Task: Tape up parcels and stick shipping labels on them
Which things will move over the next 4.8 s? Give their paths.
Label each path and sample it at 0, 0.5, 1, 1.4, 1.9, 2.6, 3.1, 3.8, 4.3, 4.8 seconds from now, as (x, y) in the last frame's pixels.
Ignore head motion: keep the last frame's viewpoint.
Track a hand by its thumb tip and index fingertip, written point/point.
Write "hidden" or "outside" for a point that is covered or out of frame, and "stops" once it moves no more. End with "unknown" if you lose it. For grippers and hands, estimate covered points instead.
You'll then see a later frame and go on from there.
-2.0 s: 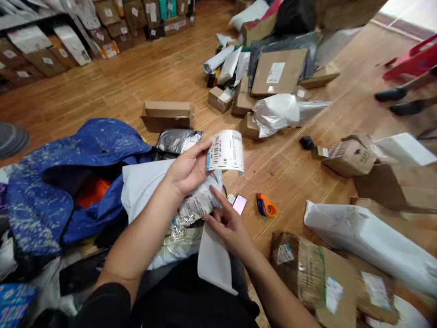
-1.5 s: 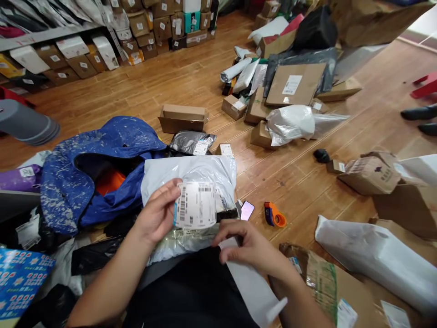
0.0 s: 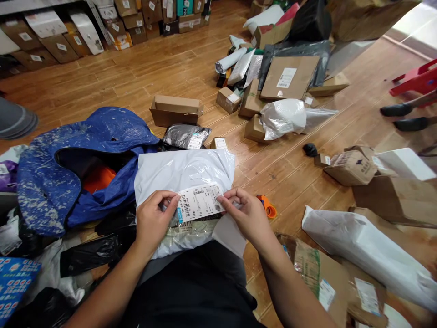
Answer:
white shipping label: (200, 203) (199, 202) (198, 200) (197, 200) (196, 198) (197, 198) (122, 119) (178, 118) (200, 143) (200, 143)
white label backing paper: (229, 234) (227, 232) (224, 230) (225, 229) (226, 219) (229, 229) (266, 193) hidden hidden hidden
pale grey plastic mailer parcel: (184, 198) (184, 198) (184, 198) (184, 198) (183, 203) (183, 204) (96, 135) (163, 124) (194, 147) (194, 147)
left hand: (178, 196)/(177, 197) (177, 195)/(174, 195) (176, 195)/(174, 196) (179, 199)/(173, 186) (187, 213)/(176, 181) (148, 178)/(153, 177) (58, 140)/(70, 132) (141, 118)/(150, 118) unknown
right hand: (218, 197)/(222, 201) (216, 195)/(219, 199) (216, 195)/(221, 200) (216, 193)/(230, 188) (215, 185)/(229, 170) (222, 199)/(225, 182) (273, 187)/(259, 184) (256, 195)/(253, 200) (241, 204)/(243, 204) (232, 184)/(234, 183)

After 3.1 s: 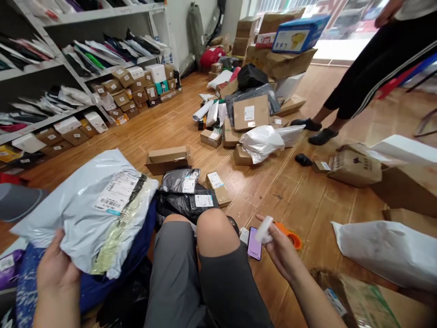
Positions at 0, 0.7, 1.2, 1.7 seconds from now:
white shipping label: (117, 192) (167, 173) (194, 186) (194, 186)
pale grey plastic mailer parcel: (96, 211) (154, 182) (189, 191) (189, 191)
left hand: (64, 226)/(75, 215) (135, 182)/(143, 179) unknown
right hand: (265, 223)/(256, 220) (264, 230)/(263, 236) (256, 241)/(259, 240) (239, 218)/(241, 217)

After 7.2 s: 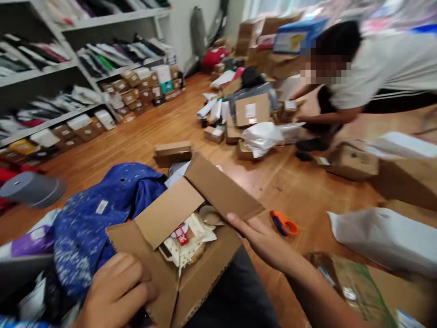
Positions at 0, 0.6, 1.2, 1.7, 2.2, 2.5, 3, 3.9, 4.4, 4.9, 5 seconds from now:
cardboard box with red print: (186, 241) (178, 254) (189, 241) (192, 263) (192, 263) (187, 251) (190, 243) (180, 253) (169, 251) (183, 241) (183, 241)
white paper slip with QR code: hidden hidden hidden (175, 215) (200, 211) (269, 209) (253, 266) (251, 251) hidden hidden hidden
left hand: (154, 325)/(153, 302) (148, 245)/(149, 213) (207, 230)/(205, 238) (163, 188)/(162, 200) (195, 198)/(193, 194) (141, 238)/(145, 221) (184, 249)/(186, 230) (155, 317)/(143, 324) (137, 274)/(139, 266) (170, 216)/(154, 196) (171, 215)/(156, 199)
right hand: (228, 211)/(219, 224) (216, 224)/(209, 215) (218, 224)/(216, 228) (270, 246)/(230, 210) (210, 210)/(204, 208) (267, 182)/(263, 193) (243, 270)/(220, 225) (252, 222)/(234, 216) (210, 263)/(196, 250) (212, 273)/(205, 252) (215, 265)/(207, 252)

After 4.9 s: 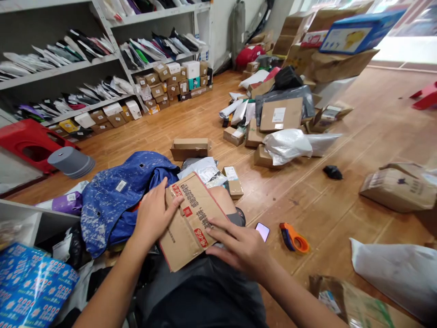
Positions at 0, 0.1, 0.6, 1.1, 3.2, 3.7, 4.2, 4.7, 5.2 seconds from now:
cardboard box with red print: (189, 221) (189, 222) (196, 207) (192, 203) (191, 202) (192, 208) (199, 225) (200, 238) (201, 247)
orange and blue tape dispenser: (294, 239) (294, 239) (294, 239) (294, 239) (285, 240) (252, 220) (229, 170) (245, 207) (244, 224)
left hand: (182, 197)/(171, 178) (183, 197)/(172, 181) (184, 191)/(180, 186) (185, 180)/(183, 178) (182, 173)/(173, 161) unknown
right hand: (211, 250)/(207, 232) (215, 245)/(210, 233) (234, 206)/(225, 197) (232, 203)/(225, 194) (262, 225)/(263, 225) (234, 219)/(246, 210) (221, 174)/(229, 167) (216, 216)/(238, 202) (231, 225)/(238, 208)

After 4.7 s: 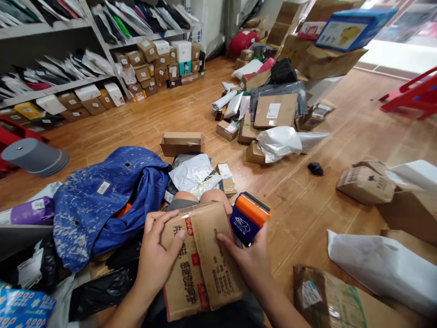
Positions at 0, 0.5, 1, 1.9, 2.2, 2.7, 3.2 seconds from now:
cardboard box with red print: (201, 260) (202, 268) (212, 287) (194, 316) stops
orange and blue tape dispenser: (249, 219) (254, 234) (260, 259) outside outside outside hidden
left hand: (182, 229)/(179, 213) (178, 244)/(180, 231) (210, 236)/(220, 228) (259, 280)/(243, 273) (244, 267)/(229, 267) (113, 308)/(109, 326) (79, 303)/(89, 294)
right hand: (220, 234)/(243, 216) (238, 244)/(246, 226) (247, 248)/(237, 240) (264, 286)/(238, 275) (262, 323)/(259, 306) outside/(297, 303) unknown

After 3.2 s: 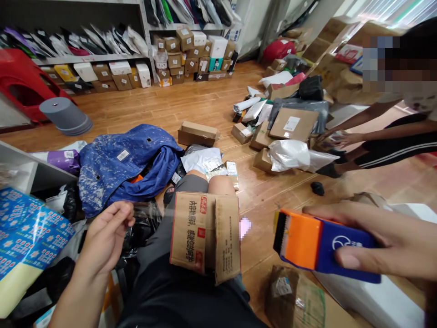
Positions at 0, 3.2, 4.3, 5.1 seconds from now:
cardboard box with red print: (205, 235) (211, 226) (230, 229) (222, 228)
orange and blue tape dispenser: hidden (333, 246) (273, 229) (279, 233)
left hand: (131, 206)/(130, 210) (216, 273)/(237, 253) (219, 219)/(229, 193) (219, 205)/(223, 196)

